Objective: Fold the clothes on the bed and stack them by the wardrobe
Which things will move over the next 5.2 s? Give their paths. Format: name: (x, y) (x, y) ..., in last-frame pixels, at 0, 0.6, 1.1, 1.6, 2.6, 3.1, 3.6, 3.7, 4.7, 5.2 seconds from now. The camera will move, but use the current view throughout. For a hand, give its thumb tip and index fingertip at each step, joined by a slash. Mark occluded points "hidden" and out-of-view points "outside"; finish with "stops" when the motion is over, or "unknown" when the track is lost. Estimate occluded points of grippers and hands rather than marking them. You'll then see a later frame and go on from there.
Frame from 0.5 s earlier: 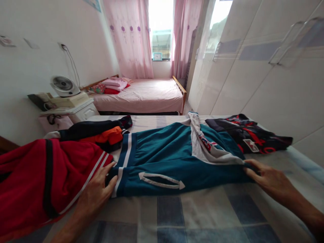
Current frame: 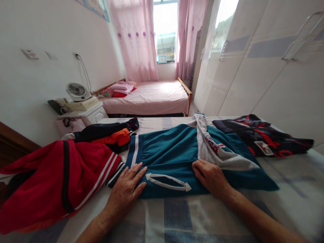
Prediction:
left hand: (144, 182)/(148, 169) (137, 150)/(132, 144) (132, 140)/(129, 142) (135, 136)/(136, 131) (200, 132)/(208, 129) (183, 133)/(187, 130) (164, 145)/(167, 144) (169, 142)/(170, 142) (144, 158)/(152, 149) (141, 139)/(143, 132)

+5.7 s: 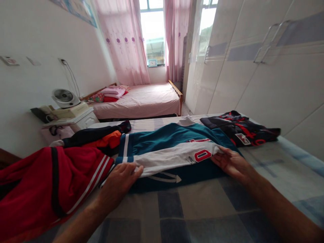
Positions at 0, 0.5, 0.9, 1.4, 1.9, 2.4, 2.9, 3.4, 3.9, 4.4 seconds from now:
left hand: (132, 174)/(142, 168) (128, 182)/(139, 175) (154, 160)/(157, 151) (154, 165)/(154, 155) (154, 164)/(153, 155) (154, 164)/(153, 154) (158, 157)/(161, 150) (142, 136)/(144, 134) (140, 132)/(140, 133) (139, 134)/(138, 134)
right hand: (218, 150)/(214, 146) (225, 161)/(221, 159) (194, 160)/(186, 158) (181, 154)/(182, 144) (182, 153)/(182, 143) (181, 153)/(182, 144) (172, 156)/(167, 148) (191, 123)/(192, 121) stops

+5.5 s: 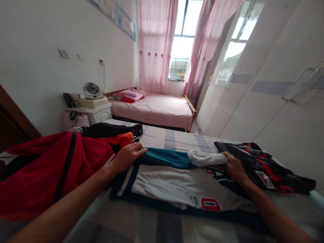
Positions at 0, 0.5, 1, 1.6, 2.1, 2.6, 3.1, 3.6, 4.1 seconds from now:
left hand: (140, 154)/(147, 153) (143, 156)/(145, 153) (175, 166)/(174, 155) stops
right hand: (222, 162)/(219, 159) (226, 156)/(220, 154) (212, 154)/(213, 158) (221, 152)/(218, 152) (214, 154)/(215, 155) (215, 168)/(214, 172) (216, 156)/(214, 157) (221, 135)/(217, 133) (217, 166)/(213, 158)

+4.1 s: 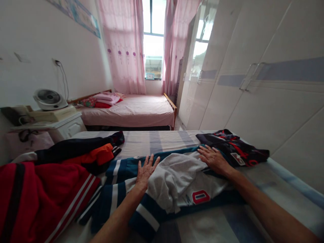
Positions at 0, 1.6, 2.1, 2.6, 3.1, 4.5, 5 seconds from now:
left hand: (158, 169)/(159, 158) (121, 170)/(131, 161) (124, 172)/(132, 166) (132, 183)/(139, 178) (169, 199)/(173, 182) (183, 182)/(178, 167) (175, 169)/(175, 163)
right hand: (201, 157)/(196, 150) (199, 156)/(196, 152) (199, 156)/(196, 154) (204, 150)/(199, 154) (206, 150)/(202, 154) (225, 167)/(227, 172) (226, 171)/(218, 160)

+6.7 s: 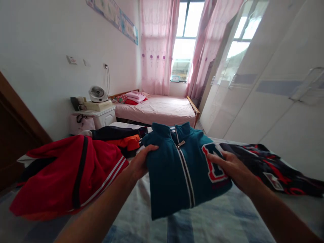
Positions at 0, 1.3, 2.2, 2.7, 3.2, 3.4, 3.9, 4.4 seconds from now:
teal jacket with grey sleeves: (185, 169) (188, 186) (189, 183) (188, 187) (184, 186) stops
left hand: (159, 150)/(163, 152) (196, 151)/(199, 151) (203, 149)/(201, 151) (174, 148)/(174, 144) (175, 171)/(175, 158) stops
right hand: (206, 157)/(202, 162) (206, 165)/(206, 166) (211, 163)/(208, 164) (204, 164)/(201, 157) (192, 170)/(191, 158) (192, 170)/(191, 158) unknown

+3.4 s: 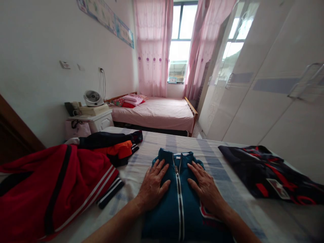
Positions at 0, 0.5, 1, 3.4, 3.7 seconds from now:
teal jacket with grey sleeves: (180, 197) (179, 197) (180, 198) (270, 161) (270, 169)
left hand: (169, 181)/(169, 165) (169, 181)/(169, 165) (168, 180)/(168, 165) (163, 173)/(165, 172) (163, 174)/(165, 173)

